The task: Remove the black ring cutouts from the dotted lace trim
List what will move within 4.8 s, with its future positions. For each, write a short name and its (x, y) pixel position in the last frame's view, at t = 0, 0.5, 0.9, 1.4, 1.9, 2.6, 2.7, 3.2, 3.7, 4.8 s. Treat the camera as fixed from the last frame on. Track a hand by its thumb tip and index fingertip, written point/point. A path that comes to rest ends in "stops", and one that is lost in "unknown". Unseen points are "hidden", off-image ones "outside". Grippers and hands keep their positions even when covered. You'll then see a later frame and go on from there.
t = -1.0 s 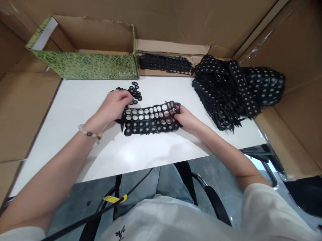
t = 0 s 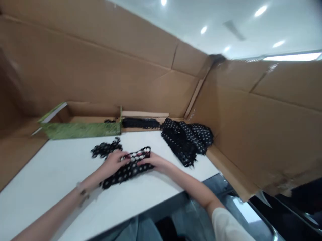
black perforated lace strip: (129, 167) (134, 165) (134, 165) (138, 162) (139, 162) (138, 165) (139, 165) (141, 164) (139, 166) (139, 168)
left hand: (131, 160)/(131, 161) (138, 170)/(128, 177) (127, 164)/(122, 171) (130, 164)/(127, 172) (139, 168)/(133, 175) (111, 151)/(115, 144) (112, 151)/(116, 143) (140, 170)/(131, 178) (121, 160)/(116, 166) (110, 149)/(104, 156)
right hand: (138, 167)/(138, 160) (137, 170)/(140, 166) (141, 166)/(142, 164) (142, 168)/(144, 162) (140, 170)/(140, 160) (143, 168)/(144, 165) (144, 167)/(144, 163) (140, 168)/(139, 162) (146, 167)/(142, 159) (147, 168)/(140, 158)

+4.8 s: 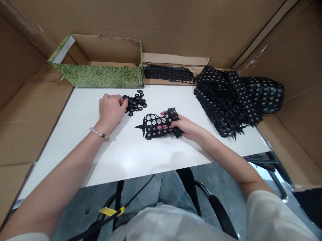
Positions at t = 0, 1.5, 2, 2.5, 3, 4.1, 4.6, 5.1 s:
black perforated lace strip: (160, 125) (167, 121) (166, 120) (165, 118) (165, 118) (166, 114) (168, 118) (171, 115)
left hand: (127, 100)/(121, 107) (163, 128)/(151, 131) (151, 118)/(149, 123) (145, 113)/(142, 121) (153, 120)/(151, 127) (145, 107)/(146, 114) (158, 123)/(152, 126) (136, 104)/(138, 111)
right hand: (170, 128)/(162, 115) (161, 127)/(161, 123) (164, 123)/(163, 119) (169, 122)/(165, 119) (167, 123)/(163, 116) (170, 117)/(166, 111) (170, 120)/(165, 117) (172, 119)/(169, 115)

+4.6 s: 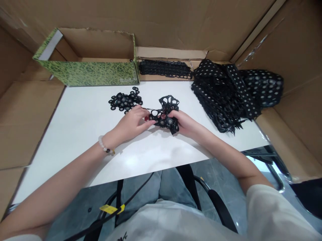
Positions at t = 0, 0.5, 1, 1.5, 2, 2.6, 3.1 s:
left hand: (155, 121)/(149, 124) (131, 101)/(134, 109) (149, 116)/(142, 120) (141, 109)/(138, 118) (149, 119)/(145, 121) (153, 118)/(148, 123) (153, 120)/(149, 126)
right hand: (167, 117)/(163, 114) (169, 116)/(166, 112) (165, 117)/(162, 113) (169, 122)/(160, 111) (170, 117)/(163, 108) (163, 118)/(159, 110) (162, 121)/(158, 111)

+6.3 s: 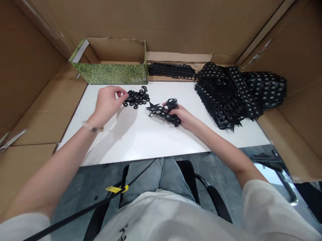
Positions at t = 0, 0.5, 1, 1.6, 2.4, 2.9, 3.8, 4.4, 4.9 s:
left hand: (128, 94)/(126, 97) (162, 115)/(151, 118) (160, 116)/(152, 118) (157, 117)/(154, 120) (153, 115)/(152, 120) (127, 96)/(126, 98) (131, 92)/(132, 96) (160, 116)/(156, 121) (131, 95)/(132, 90)
right hand: (170, 116)/(164, 106) (166, 114)/(163, 105) (163, 114)/(160, 107) (159, 115)/(158, 106) (161, 117)/(161, 105) (163, 113)/(164, 104) (165, 111)/(168, 102) (160, 118)/(161, 105) (162, 115)/(164, 105)

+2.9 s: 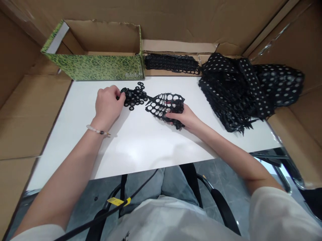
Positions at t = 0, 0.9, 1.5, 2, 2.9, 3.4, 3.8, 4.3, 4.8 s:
left hand: (121, 95)/(119, 98) (126, 91)/(126, 94) (162, 120)/(156, 125) (126, 94)/(127, 88) (163, 121)/(153, 129) (121, 96)/(122, 92) (166, 125)/(156, 125) (164, 123)/(155, 128) (137, 97)/(139, 105)
right hand: (164, 116)/(165, 104) (167, 113)/(169, 101) (162, 123)/(162, 106) (164, 119)/(165, 106) (161, 123)/(160, 105) (164, 120)/(165, 105) (160, 121)/(169, 104) (161, 125)/(164, 104) (166, 112)/(176, 97)

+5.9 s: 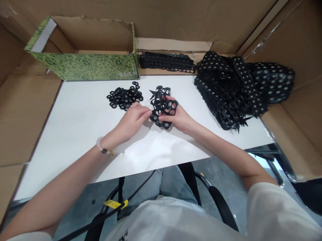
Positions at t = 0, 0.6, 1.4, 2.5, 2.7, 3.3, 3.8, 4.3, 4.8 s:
black perforated lace strip: (163, 108) (163, 108) (165, 105) (166, 104) (165, 105) (164, 106) (170, 100) (177, 36) (156, 7)
left hand: (150, 111)/(144, 121) (157, 119)/(152, 124) (126, 95)/(127, 92) (122, 93)/(124, 93) (140, 102)/(141, 103) (154, 119)/(151, 127) (119, 95)/(123, 91) (129, 102)/(135, 96) (128, 102)/(132, 91)
right hand: (158, 119)/(164, 98) (156, 120)/(162, 99) (162, 115)/(166, 98) (161, 114)/(164, 102) (158, 116)/(162, 104) (157, 123)/(159, 106) (178, 104)/(178, 99) outside outside

